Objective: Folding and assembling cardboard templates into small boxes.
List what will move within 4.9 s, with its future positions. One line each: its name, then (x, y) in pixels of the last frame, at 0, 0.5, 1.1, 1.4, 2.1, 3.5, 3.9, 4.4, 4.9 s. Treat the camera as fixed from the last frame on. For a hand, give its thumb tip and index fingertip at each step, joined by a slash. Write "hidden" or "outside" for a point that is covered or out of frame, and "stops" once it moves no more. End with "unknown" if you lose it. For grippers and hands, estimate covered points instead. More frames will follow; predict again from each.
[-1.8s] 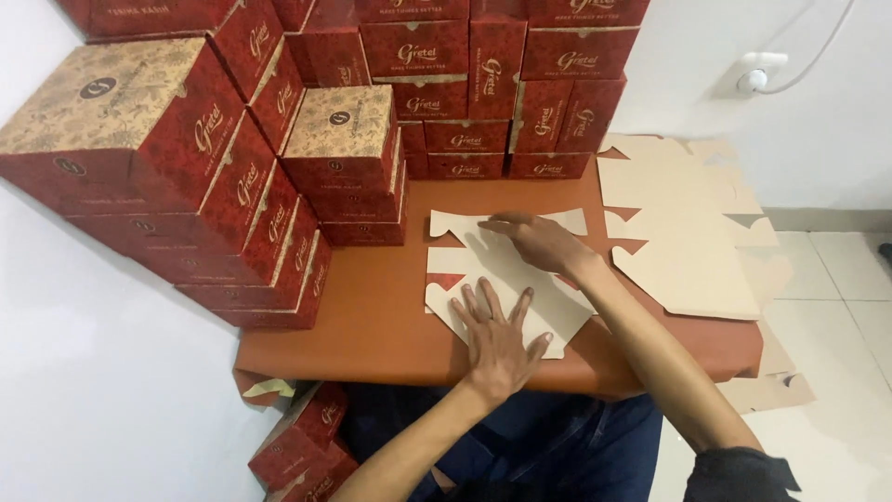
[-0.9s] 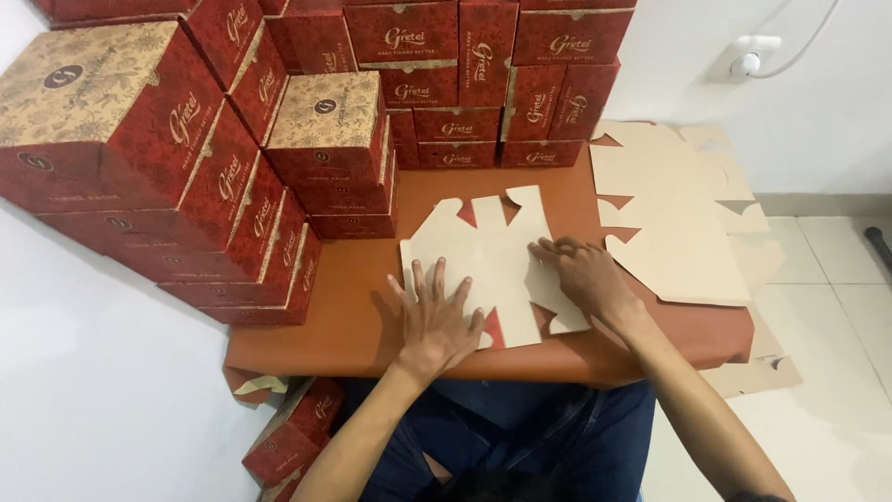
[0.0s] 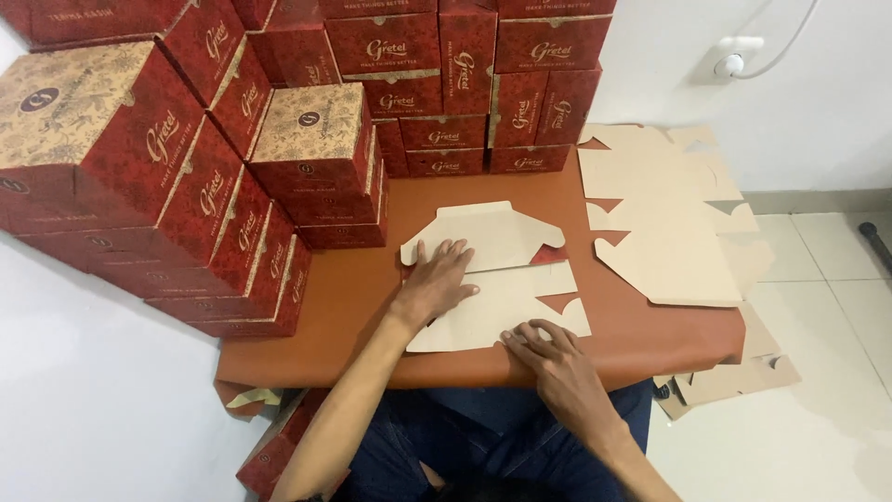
red and tan cardboard box template: (495, 276) (499, 269) (495, 274) (491, 275) (489, 269) (492, 271) (494, 273) (490, 261) (490, 257)
left hand: (473, 290)/(466, 255) (466, 220)/(480, 207) (432, 307)/(404, 279) (427, 337)/(397, 317) (481, 365)/(465, 327) (458, 351)/(461, 318) (471, 382)/(474, 339) (471, 301)/(477, 276) (484, 321)/(485, 281)
right hand: (540, 368)/(507, 331) (538, 381)/(509, 343) (577, 355)/(608, 320) (536, 355)/(542, 322) (511, 354)/(515, 334) (542, 347)/(549, 299) (518, 382)/(516, 320) (517, 302)/(510, 268) (490, 321)/(492, 282)

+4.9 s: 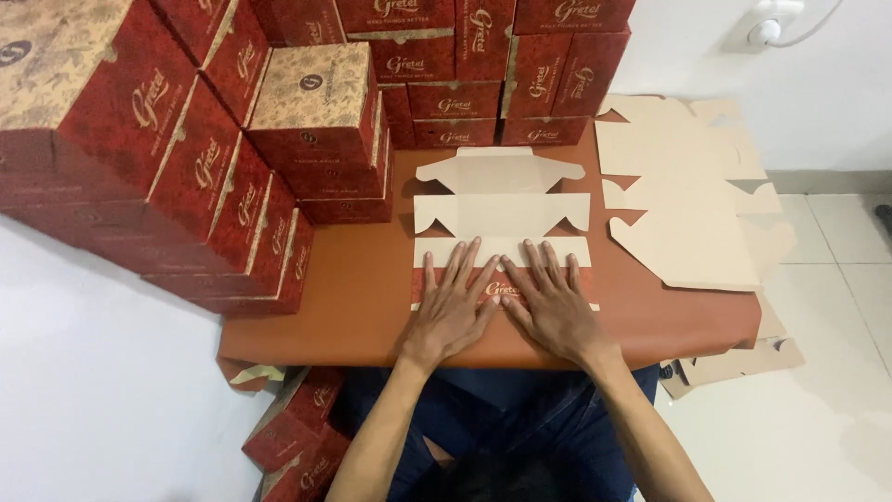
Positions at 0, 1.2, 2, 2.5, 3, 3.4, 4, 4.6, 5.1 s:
red and tan cardboard box template: (502, 234) (503, 254) (501, 251) (495, 253) (495, 252) (498, 253) stops
left hand: (494, 300)/(496, 259) (509, 326)/(491, 292) (507, 320)/(496, 293) (500, 327)/(496, 295) (447, 251)/(434, 237) (444, 230)/(438, 217) (423, 210)/(427, 195) (421, 219)/(396, 181) (451, 254)/(426, 203)
right hand: (500, 300)/(502, 260) (537, 361)/(531, 344) (561, 229)/(573, 200) (515, 293)/(493, 268) stops

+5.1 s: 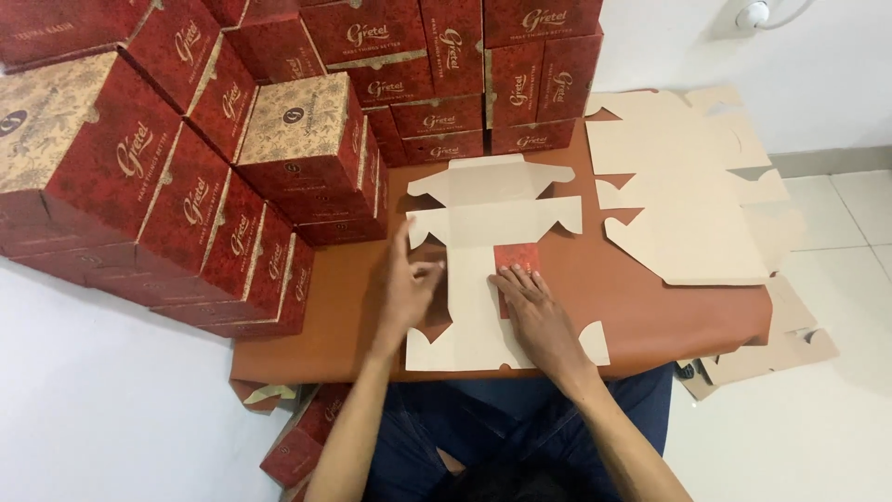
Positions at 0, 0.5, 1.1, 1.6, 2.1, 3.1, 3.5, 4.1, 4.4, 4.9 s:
red and tan cardboard box template: (495, 259) (494, 259) (484, 261) (478, 274) (520, 242) (522, 238) (529, 231) (531, 233) (535, 236) (521, 226)
left hand: (444, 265)/(416, 217) (489, 308)/(474, 274) (443, 303)/(434, 269) (424, 303)/(417, 271) (448, 211)/(454, 202) (424, 314)/(439, 304) (481, 269)/(489, 255) (492, 276)/(490, 267) (494, 287)/(495, 271) (495, 285)/(497, 257)
right hand: (510, 298)/(489, 277) (505, 295)/(500, 266) (567, 219)/(559, 179) (569, 196)/(564, 194) (633, 291)/(633, 259) (506, 262)/(497, 263) (508, 264)/(497, 260) (528, 259)/(509, 238) (637, 320)/(600, 279) (567, 263)/(565, 257)

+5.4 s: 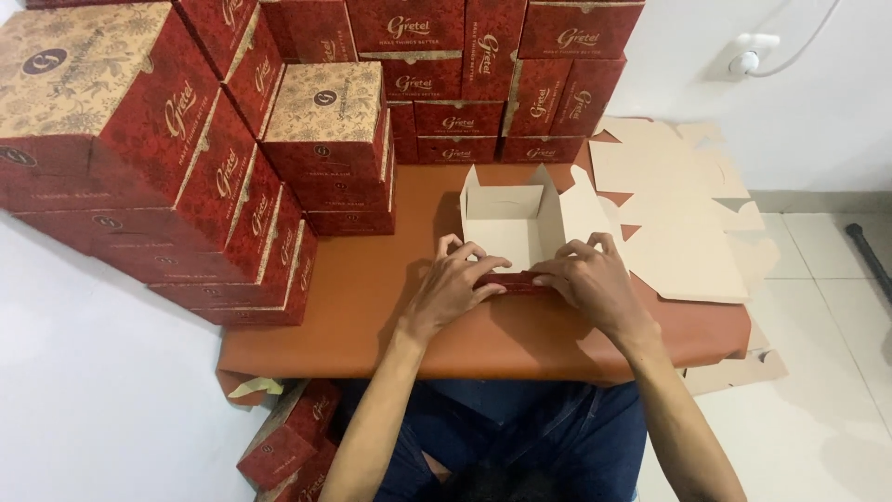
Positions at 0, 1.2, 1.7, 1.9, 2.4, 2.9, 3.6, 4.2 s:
red and tan cardboard box template: (520, 230) (498, 250) (490, 259) (483, 243) (495, 232) stops
left hand: (501, 290)/(504, 266) (551, 363)/(550, 293) (474, 318)/(492, 289) (488, 294)/(490, 296) (504, 273)/(508, 258) (510, 276)/(512, 237) (485, 282)/(486, 277) (491, 267)/(492, 258)
right hand: (542, 276)/(543, 272) (554, 267)/(554, 255) (528, 218)/(518, 214) (528, 198)/(504, 195) (549, 280)/(556, 277) (535, 271)/(544, 262) (528, 274)/(536, 265) (529, 276)/(535, 265)

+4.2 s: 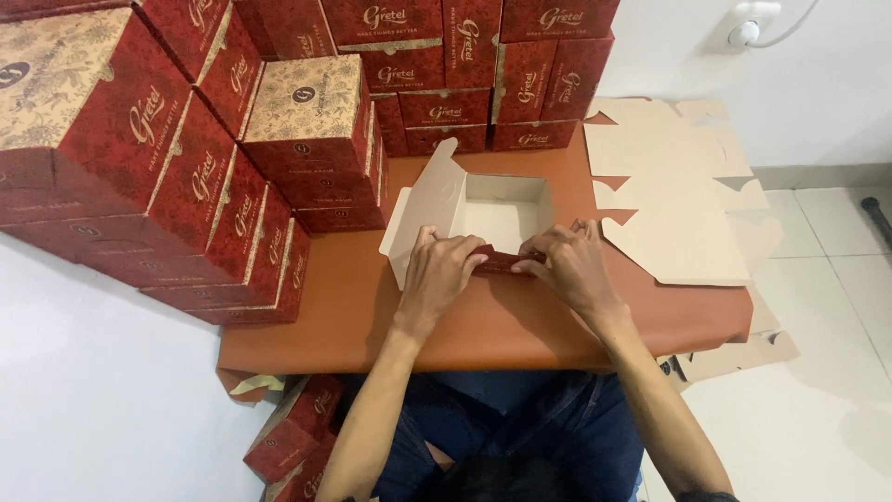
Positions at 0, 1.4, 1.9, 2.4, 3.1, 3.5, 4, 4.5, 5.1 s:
red and tan cardboard box template: (482, 219) (482, 233) (501, 241) (497, 224) (506, 263) (508, 261) (507, 262) (506, 263) (514, 267)
left hand: (481, 259)/(482, 249) (478, 266)/(480, 273) (403, 232)/(412, 187) (420, 183)/(423, 154) (451, 273)/(447, 218) (456, 274)/(448, 232) (457, 279)/(449, 236) (447, 274)/(451, 240) (474, 294)/(460, 236)
right hand: (521, 267)/(526, 255) (548, 219)/(549, 202) (571, 230)/(580, 214) (562, 159)/(568, 133) (555, 257)/(569, 207) (561, 257)/(570, 219) (561, 263)/(563, 226) (561, 267)/(560, 233) (588, 247)/(594, 232)

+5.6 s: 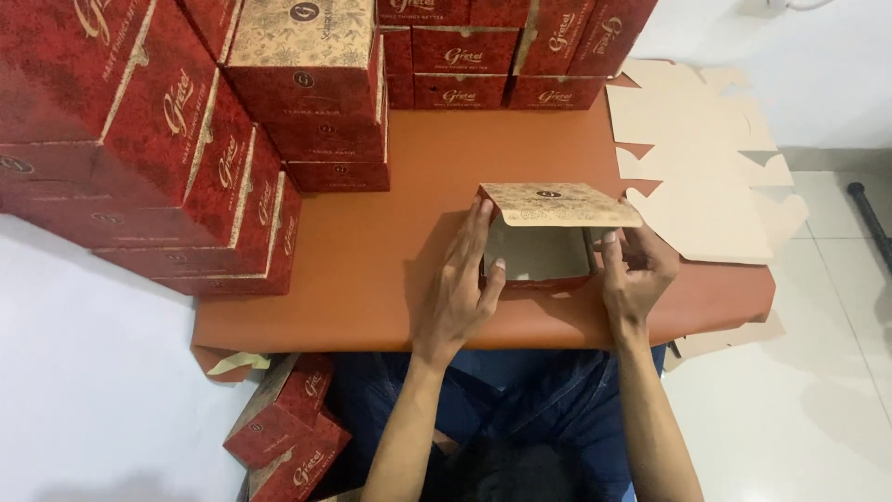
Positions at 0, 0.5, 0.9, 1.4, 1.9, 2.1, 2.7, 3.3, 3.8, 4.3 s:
left hand: (502, 262)/(492, 199) (504, 261)/(497, 199) (511, 265)/(495, 200) (511, 266)/(482, 201) (517, 265)/(485, 198) (506, 262)/(498, 205) (486, 236)/(484, 201) (490, 257)/(499, 206) (505, 270)/(517, 242) (502, 270)/(516, 245)
right hand: (609, 228)/(626, 202) (626, 221)/(603, 233) (631, 204)/(635, 192) (652, 198)/(642, 180) (623, 241)/(625, 200) (622, 251)/(620, 204) (585, 263)/(610, 205) (579, 261)/(598, 203) (587, 266)/(567, 237) (579, 275)/(565, 258)

